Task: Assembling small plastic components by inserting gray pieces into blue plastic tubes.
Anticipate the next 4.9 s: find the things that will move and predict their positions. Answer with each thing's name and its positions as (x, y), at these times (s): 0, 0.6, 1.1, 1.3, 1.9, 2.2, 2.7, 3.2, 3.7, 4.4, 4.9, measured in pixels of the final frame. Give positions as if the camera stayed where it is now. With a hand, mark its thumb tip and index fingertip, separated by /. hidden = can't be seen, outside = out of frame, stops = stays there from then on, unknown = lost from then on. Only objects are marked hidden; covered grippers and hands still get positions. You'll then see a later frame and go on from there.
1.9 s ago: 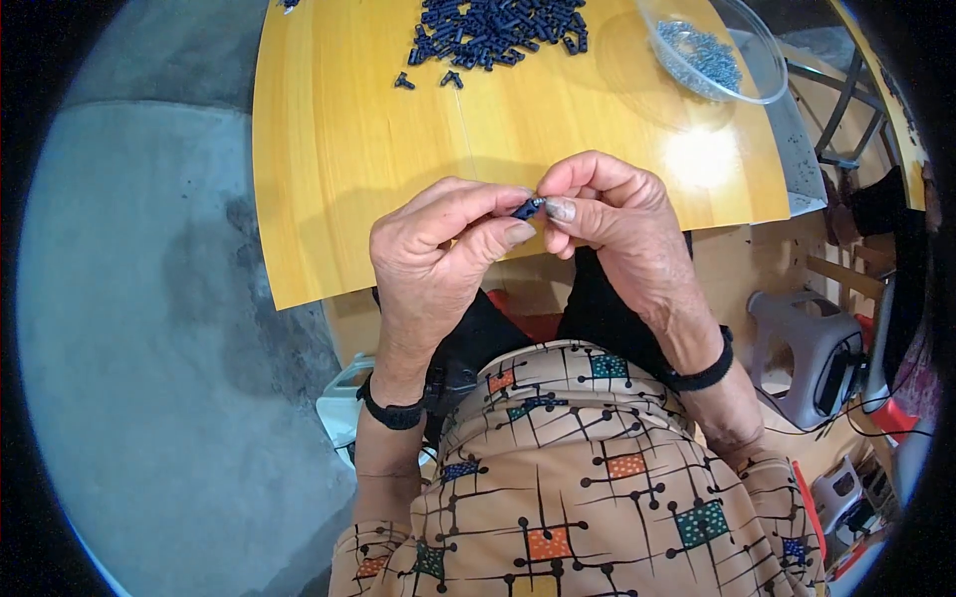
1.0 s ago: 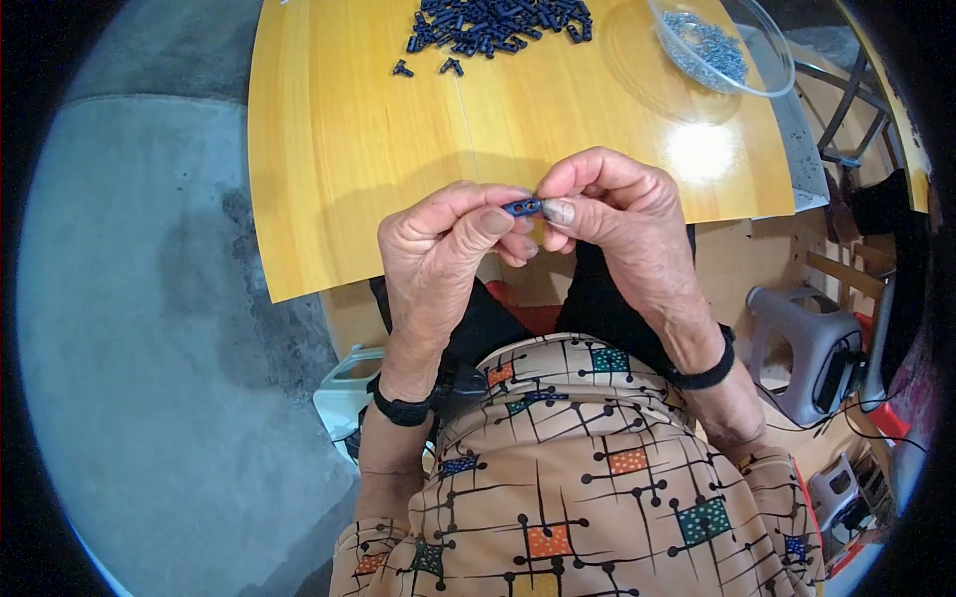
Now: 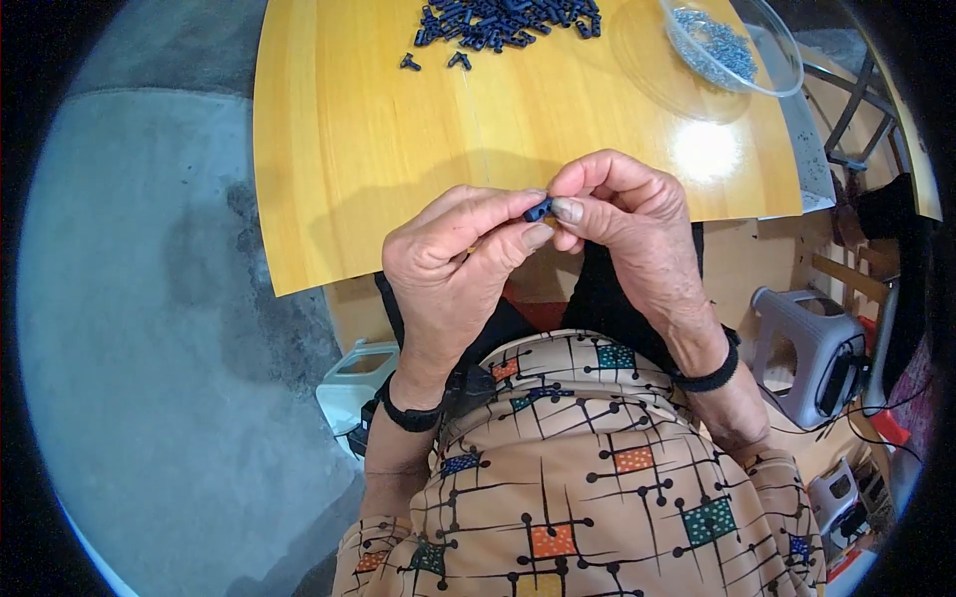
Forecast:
dark blue plastic tube: (538, 210) (535, 210) (532, 207) (535, 209) (533, 208) (537, 211) (535, 214) (532, 213) (550, 219) (560, 222) (573, 220)
small gray metal spring: hidden hidden (560, 198) (571, 193) (580, 187) (599, 184) (606, 181) (603, 192) (586, 210) (576, 218) hidden
left hand: (537, 228)/(528, 195) (517, 219)/(526, 191) (512, 216)/(522, 191) (519, 221)/(528, 193) (517, 220)/(524, 196) (520, 222)/(527, 198) (520, 224)/(527, 201) (516, 223)/(523, 200) (534, 237)/(540, 205) (545, 236)/(550, 208) (545, 223)/(567, 210)
right hand: (561, 201)/(552, 191) (559, 209)/(550, 194) (572, 193)/(556, 181) (585, 188)/(563, 173) (599, 184)/(565, 174) (618, 185)/(588, 170) (627, 188)/(595, 159) (623, 189)/(590, 171) (604, 202)/(582, 188) (578, 216)/(574, 201) (587, 216)/(583, 200)

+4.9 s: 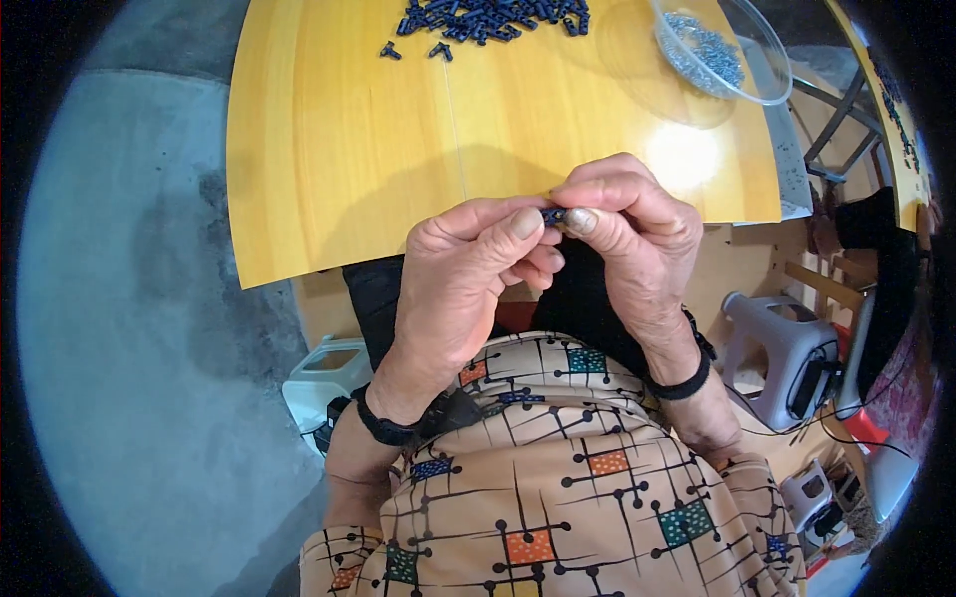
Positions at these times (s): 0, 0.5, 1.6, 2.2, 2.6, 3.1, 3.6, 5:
dark blue plastic tube: (550, 216) (559, 219) (471, 206) (420, 155) (415, 153) (412, 154) (409, 163) (495, 244)
small dark blue plastic plug: (436, 51) (436, 51) (436, 51) (436, 51) (445, 40) (446, 46) (406, 82) (496, 244)
left hand: (521, 219)/(543, 206) (531, 216)/(554, 211) (453, 215)/(477, 201) (405, 165)/(424, 153) (402, 166)/(419, 153) (400, 167)/(415, 152) (392, 174)/(410, 157) (471, 243)/(484, 234)
right hand: (564, 213)/(561, 197) (585, 204)/(567, 184) (473, 183)/(467, 176) (464, 39)/(466, 33) (460, 41)/(465, 36) (458, 46)/(464, 38) (434, 72)/(437, 65) (512, 236)/(513, 231)

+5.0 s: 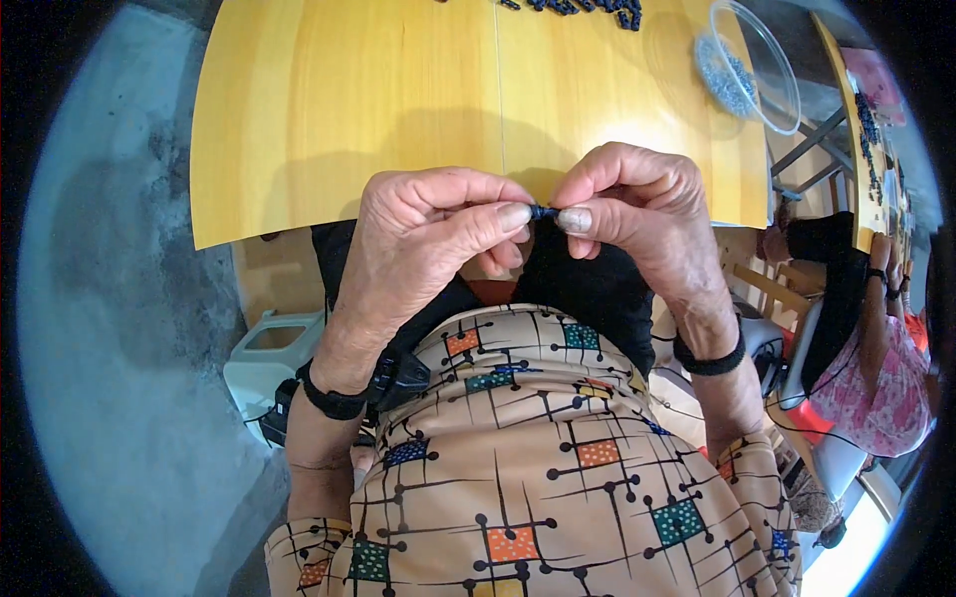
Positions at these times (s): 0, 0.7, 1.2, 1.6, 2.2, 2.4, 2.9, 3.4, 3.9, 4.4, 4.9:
dark blue plastic tube: (536, 213) (543, 243) (557, 264) (567, 266) (585, 277) (588, 281) (596, 293) (601, 291) (600, 288) (595, 285) (591, 281)
small dark blue plastic plug: (551, 213) (554, 249) (570, 266) (576, 270) (600, 283) (602, 286) (609, 297) (608, 295) (613, 292) (606, 289) (600, 285)
left hand: (513, 209)/(522, 201) (530, 237)/(534, 232) (546, 260)/(547, 252) (560, 261)/(562, 257) (570, 272)/(571, 261) (575, 279)/(575, 269) (584, 292)/(584, 285) (588, 288)/(589, 283) (587, 286)/(586, 280) (586, 275)/(586, 271) (588, 270)/(584, 272)
right hand: (561, 208)/(561, 203) (563, 243)/(561, 241) (571, 265)/(569, 256) (575, 270)/(581, 264) (608, 275)/(588, 273) (606, 288)/(595, 273) (608, 302)/(615, 291) (611, 301)/(615, 293) (611, 299)/(614, 281) (604, 295)/(607, 279) (596, 287)/(595, 261)

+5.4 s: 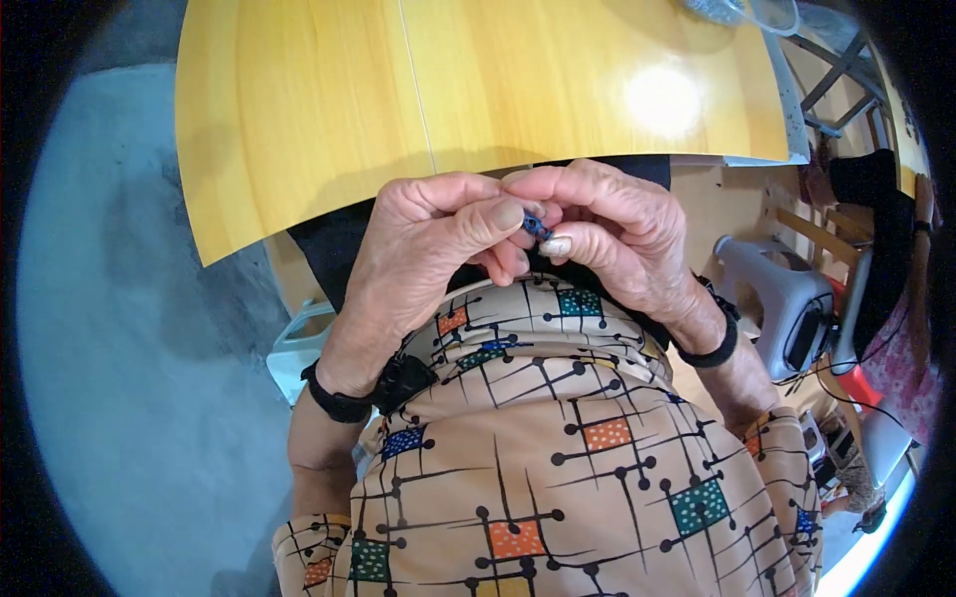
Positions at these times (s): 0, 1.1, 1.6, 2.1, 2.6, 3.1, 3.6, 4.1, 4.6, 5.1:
dark blue plastic tube: (533, 225) (529, 178) hidden hidden hidden hidden (579, 104) (589, 106) (586, 131) (655, 130)
left hand: (514, 201)/(534, 212) (530, 190)/(545, 206) (601, 165)/(608, 169) (561, 116)/(566, 139) (543, 78)/(547, 117) (535, 75)/(549, 93) (534, 73)/(561, 109) (543, 99)/(586, 115) (561, 120)/(589, 149) (591, 134)/(614, 159)
right hand: (542, 246)/(520, 184) (531, 255)/(517, 161) (622, 244)/(537, 174) (607, 106)/(499, 121) (571, 73)/(487, 103) (576, 52)/(502, 96) (631, 78)/(527, 74) (631, 86)/(535, 87) (601, 117)/(542, 115) (668, 134)/(626, 111)

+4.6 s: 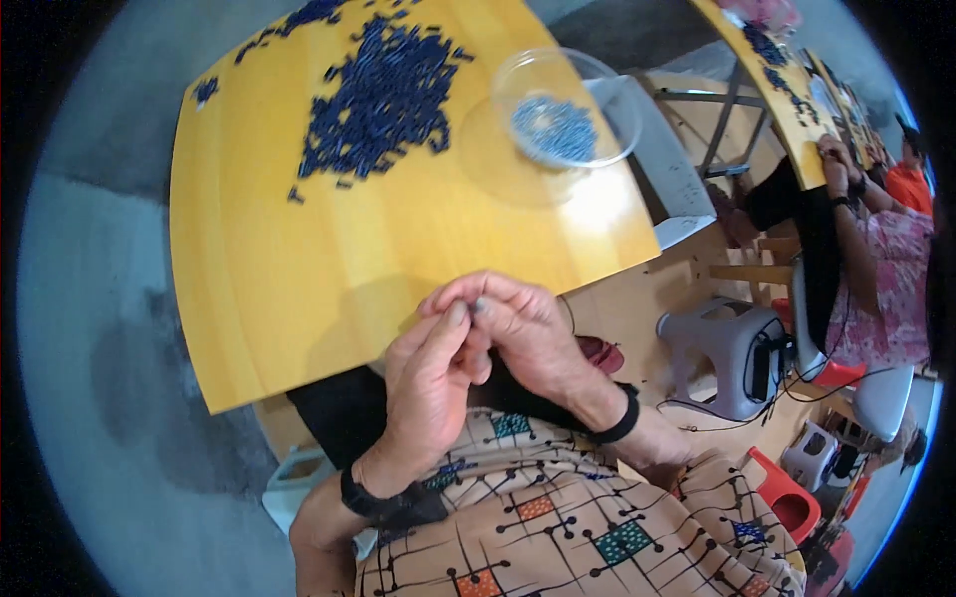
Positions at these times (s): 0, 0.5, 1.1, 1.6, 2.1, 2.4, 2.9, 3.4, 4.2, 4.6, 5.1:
dark blue plastic tube: (472, 309) (522, 292) hidden hidden hidden hidden hidden hidden hidden hidden hidden
small dark blue plastic plug: (293, 193) (293, 193) (293, 193) (295, 192) (303, 194) (300, 199) (307, 200) (321, 198) (346, 194) (342, 192) (355, 186)
left hand: (455, 305)/(477, 321) (476, 310)/(500, 318) (278, 222)/(272, 202) (306, 201)/(301, 181) (321, 202)/(309, 188) (318, 204)/(306, 194) (308, 207)/(307, 193) (343, 207)/(345, 194) (363, 210)/(354, 182) (356, 201)/(352, 180) (360, 173)/(360, 162)
right hand: (478, 299)/(443, 304) (530, 292)/(499, 284) (703, 152)/(697, 137) (592, 252)/(580, 231) (454, 276)/(444, 259) (452, 287)/(445, 271) (453, 292)/(448, 273) (446, 247)/(447, 225) (407, 188)/(402, 171) (388, 180)/(382, 164) (458, 234)/(442, 204)

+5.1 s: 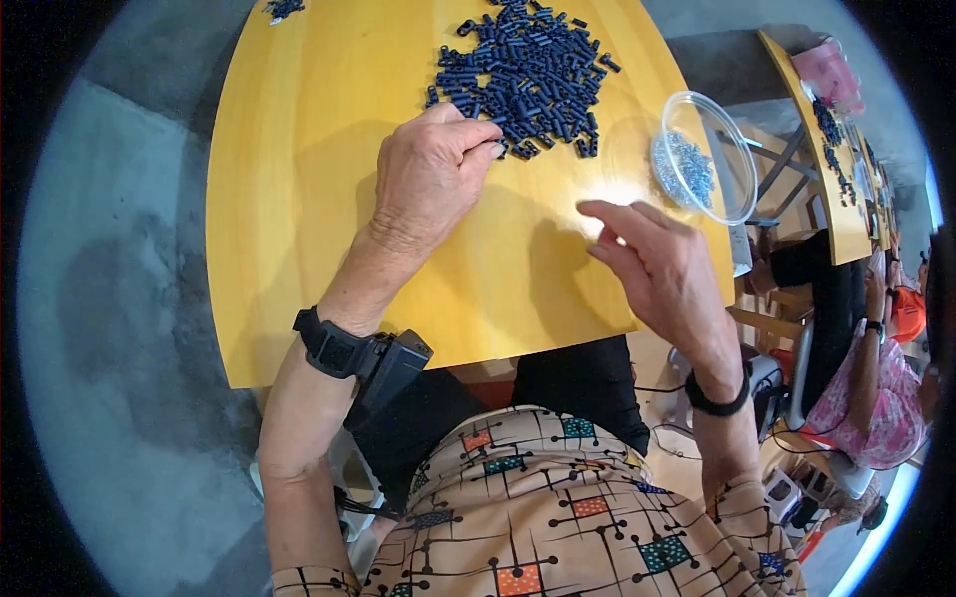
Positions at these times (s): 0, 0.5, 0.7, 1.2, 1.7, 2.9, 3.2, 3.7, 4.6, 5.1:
small dark blue plastic plug: (497, 164) (519, 163) (519, 163) (519, 163) hidden hidden hidden hidden hidden hidden
dark blue plastic tube: hidden hidden hidden (602, 227) (590, 202) (610, 221) (600, 213) (598, 209) (603, 228) (598, 229)
small gray metal spring: hidden hidden hidden hidden hidden (642, 229) (634, 226) (634, 228) (609, 231) (604, 227)
left hand: (494, 150)/(495, 137) (500, 152)/(502, 141) (493, 149)/(492, 140) (592, 230)/(604, 219) (583, 207)/(596, 198) (602, 241)/(610, 209) (592, 234)/(601, 208) (594, 230)/(602, 204) (595, 216)/(592, 217) (594, 218)/(587, 217)
right hand: (603, 250)/(597, 216) (665, 299)/(664, 268) (730, 245)/(732, 220) (679, 164)/(673, 157) (687, 145)/(686, 141) (654, 227)/(642, 217) (645, 222)/(630, 212) (643, 222)/(622, 205) (618, 220)/(608, 207) (612, 218)/(607, 204)

